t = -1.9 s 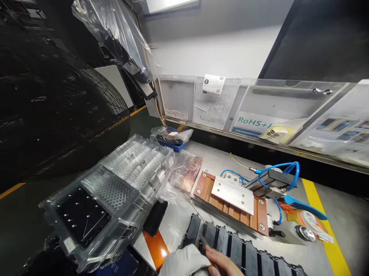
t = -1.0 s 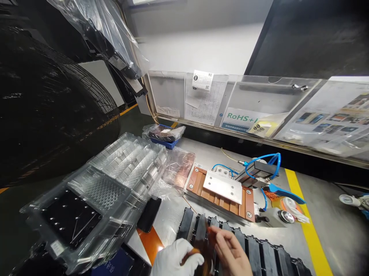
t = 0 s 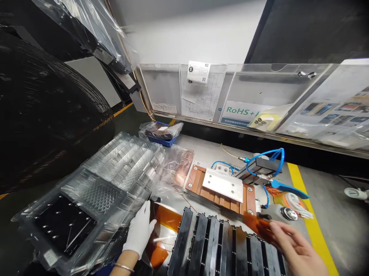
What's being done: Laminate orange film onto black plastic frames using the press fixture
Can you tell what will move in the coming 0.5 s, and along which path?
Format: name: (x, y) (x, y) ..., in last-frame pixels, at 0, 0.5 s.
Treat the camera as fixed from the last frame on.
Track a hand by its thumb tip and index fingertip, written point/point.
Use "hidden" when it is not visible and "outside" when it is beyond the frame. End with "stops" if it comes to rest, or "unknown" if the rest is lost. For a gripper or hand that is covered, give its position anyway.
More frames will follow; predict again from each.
orange film sheet: (259, 226) (223, 255)
left hand: (151, 216)/(151, 202) (213, 242)/(212, 246)
right hand: (272, 225)/(271, 223) (217, 234)/(219, 239)

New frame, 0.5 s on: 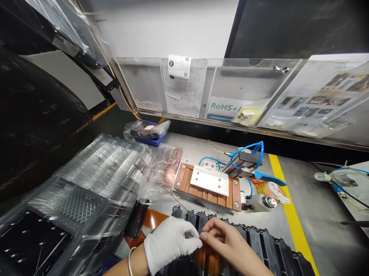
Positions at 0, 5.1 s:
left hand: (198, 241)/(198, 245) (190, 179)/(186, 171)
right hand: (201, 233)/(204, 237) (247, 206)/(243, 199)

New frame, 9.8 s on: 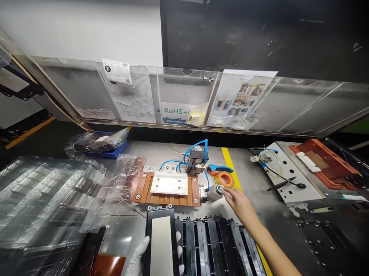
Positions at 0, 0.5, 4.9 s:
black plastic frame with silver panel: (161, 246) (167, 250) outside
small white wiping cloth: (224, 191) (218, 198) hidden
right hand: (224, 193)/(221, 190) (214, 207)/(207, 196) outside

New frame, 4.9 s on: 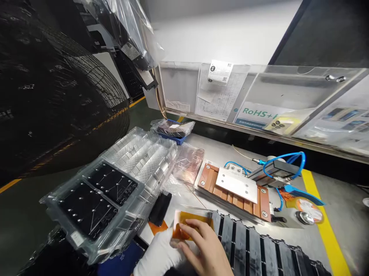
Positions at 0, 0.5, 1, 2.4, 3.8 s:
orange film sheet: (193, 225) (179, 240) (194, 246) (259, 234) (252, 173)
left hand: (186, 239)/(186, 234) (192, 247)/(193, 255) (203, 252)/(203, 266) (212, 223)/(214, 223) (222, 174)/(217, 176)
right hand: (185, 245)/(181, 228) (188, 244)/(185, 241) (198, 242)/(193, 240) (239, 223)/(237, 226) (259, 184)/(262, 197)

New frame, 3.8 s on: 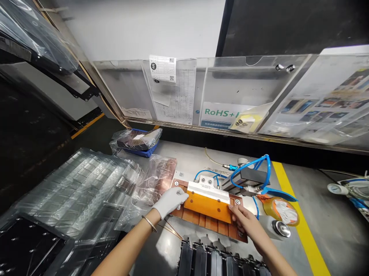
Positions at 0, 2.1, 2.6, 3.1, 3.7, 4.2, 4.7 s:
orange film sheet: (208, 207) (220, 240) (220, 240) hidden hidden hidden hidden
black plastic frame with silver panel: hidden (202, 238) (209, 213) (209, 205) (209, 205) (209, 217) (206, 275)
left hand: (188, 195)/(183, 199) (202, 250)/(199, 234) (208, 232)/(204, 225) (213, 227)/(214, 215) (190, 202)/(186, 186) (186, 207)/(183, 203) unknown

